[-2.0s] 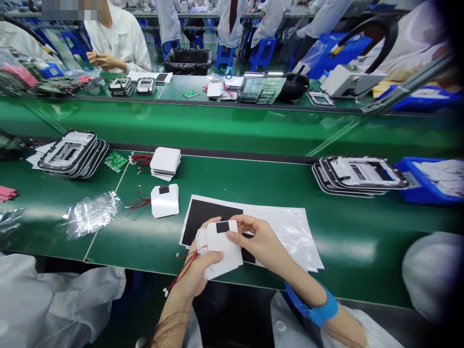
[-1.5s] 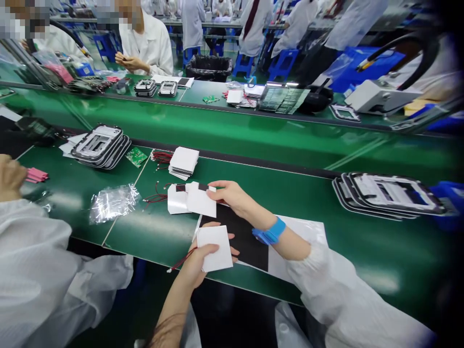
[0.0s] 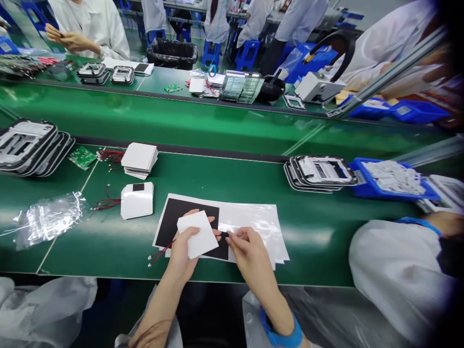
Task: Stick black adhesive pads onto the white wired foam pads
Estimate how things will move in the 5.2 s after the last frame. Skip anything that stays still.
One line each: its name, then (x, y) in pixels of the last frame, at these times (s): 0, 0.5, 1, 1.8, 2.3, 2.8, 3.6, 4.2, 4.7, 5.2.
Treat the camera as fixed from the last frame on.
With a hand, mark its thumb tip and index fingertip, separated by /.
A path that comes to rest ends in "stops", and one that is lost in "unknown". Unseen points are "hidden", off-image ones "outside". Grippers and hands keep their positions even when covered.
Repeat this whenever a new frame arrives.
white wired foam pad: (197, 234) (197, 233) (198, 235) (213, 278) (210, 277) (207, 272) (207, 270) (206, 268) stops
small black adhesive pad: (223, 235) (227, 235) (249, 225) (225, 272) (218, 264) (214, 260) (212, 256) (211, 253) stops
left hand: (201, 228)/(192, 208) (201, 227)/(194, 209) (204, 230)/(197, 210) (217, 279)/(221, 246) (213, 271)/(218, 250) (216, 267)/(221, 248) (216, 258)/(222, 247) (216, 256)/(221, 246) (213, 254)/(218, 243) (213, 250)/(217, 241)
right hand: (230, 238)/(224, 237) (235, 235)/(230, 242) (254, 229)/(254, 233) (236, 262)/(253, 247) (230, 255)/(262, 257) (226, 252)/(258, 258) (223, 252)/(255, 261) (223, 249)/(254, 262) (222, 247)/(251, 263) (210, 241)/(226, 237)

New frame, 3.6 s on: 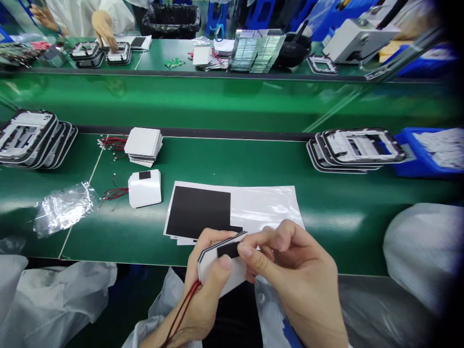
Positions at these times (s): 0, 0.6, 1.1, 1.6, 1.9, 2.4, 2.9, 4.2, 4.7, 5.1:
white wired foam pad: (223, 265) (222, 262) (222, 260) (224, 259) (219, 251) (196, 202) (140, 191) (146, 188) stops
white wired foam pad: hidden hidden hidden hidden hidden (171, 244) (148, 256) (209, 222) (208, 221) (229, 249)
small black adhesive pad: (228, 250) (226, 247) (225, 245) (225, 245) (216, 228) (199, 185) (140, 178) (144, 176) stops
small black adhesive pad: hidden hidden hidden hidden hidden hidden hidden (244, 236) (247, 240) (268, 230)
left hand: (233, 252)/(239, 239) (232, 249)/(237, 238) (229, 246)/(234, 234) (228, 242)/(232, 232) (222, 243)/(218, 220) (173, 230)/(171, 212) (148, 243)/(148, 225) (210, 210)/(204, 198) (211, 208)/(205, 197) (230, 239)/(238, 221)
right hand: (241, 245)/(280, 254) (240, 241)/(278, 256) (239, 238)/(275, 257) (224, 232)/(242, 226) (221, 217)/(224, 218) (201, 179)/(218, 195) (146, 171)/(156, 181) (244, 228)/(239, 233) (253, 229)/(249, 235) (277, 231)/(282, 233)

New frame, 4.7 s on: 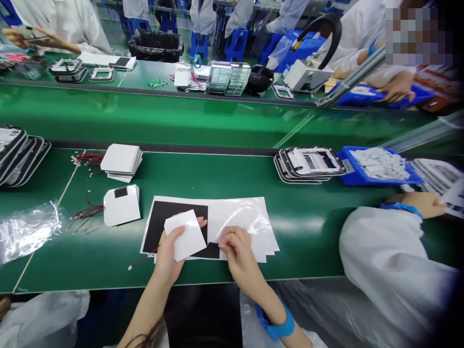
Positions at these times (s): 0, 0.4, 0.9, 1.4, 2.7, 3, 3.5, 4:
white wired foam pad: (185, 235) (199, 263) (195, 285) (196, 280) (199, 277) (197, 276) (198, 273) (197, 264)
small black adhesive pad: (221, 251) (234, 241) (206, 270) (203, 265) (204, 260) (202, 258) (202, 256) (200, 254)
left hand: (186, 223)/(183, 210) (198, 253)/(209, 234) (193, 276)/(205, 250) (197, 263)/(204, 249) (206, 257)/(209, 243) (206, 259)/(207, 243) (207, 255)/(208, 242) (208, 250)/(210, 238)
right hand: (226, 240)/(223, 246) (241, 242)/(245, 244) (218, 258)/(242, 234) (213, 254)/(241, 244) (216, 249)/(244, 246) (213, 248)/(242, 246) (213, 246)/(239, 247) (209, 244)/(229, 251)

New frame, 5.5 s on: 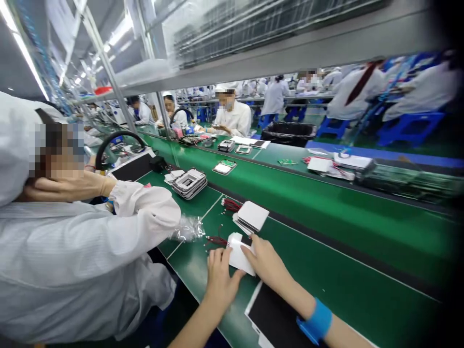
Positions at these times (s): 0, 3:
stack of white wired pads with black patches: (241, 256) (282, 186)
left hand: (242, 272)/(234, 250) (230, 267)/(240, 270)
right hand: (246, 245)/(249, 238) (272, 173)/(277, 172)

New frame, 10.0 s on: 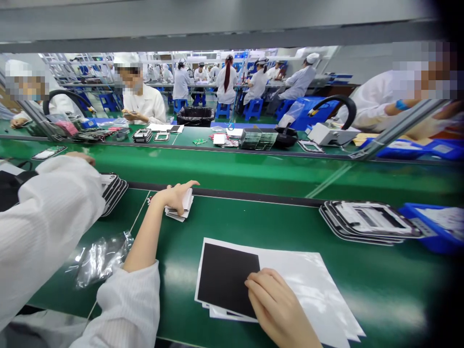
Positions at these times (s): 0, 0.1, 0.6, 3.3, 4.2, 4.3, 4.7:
bunch of white wired foam pads: (181, 202) (181, 200) (191, 195) (139, 187) (266, 278) (277, 286) (274, 344)
left hand: (180, 214)/(198, 185) (180, 212)/(197, 183) (190, 220)/(206, 172) (155, 203)/(157, 156) (259, 318)/(230, 294) (239, 320)/(227, 284) outside/(256, 278)
right hand: (257, 285)/(244, 287) (257, 286)/(244, 288) (254, 282)/(248, 281) (161, 211)/(168, 196) unknown

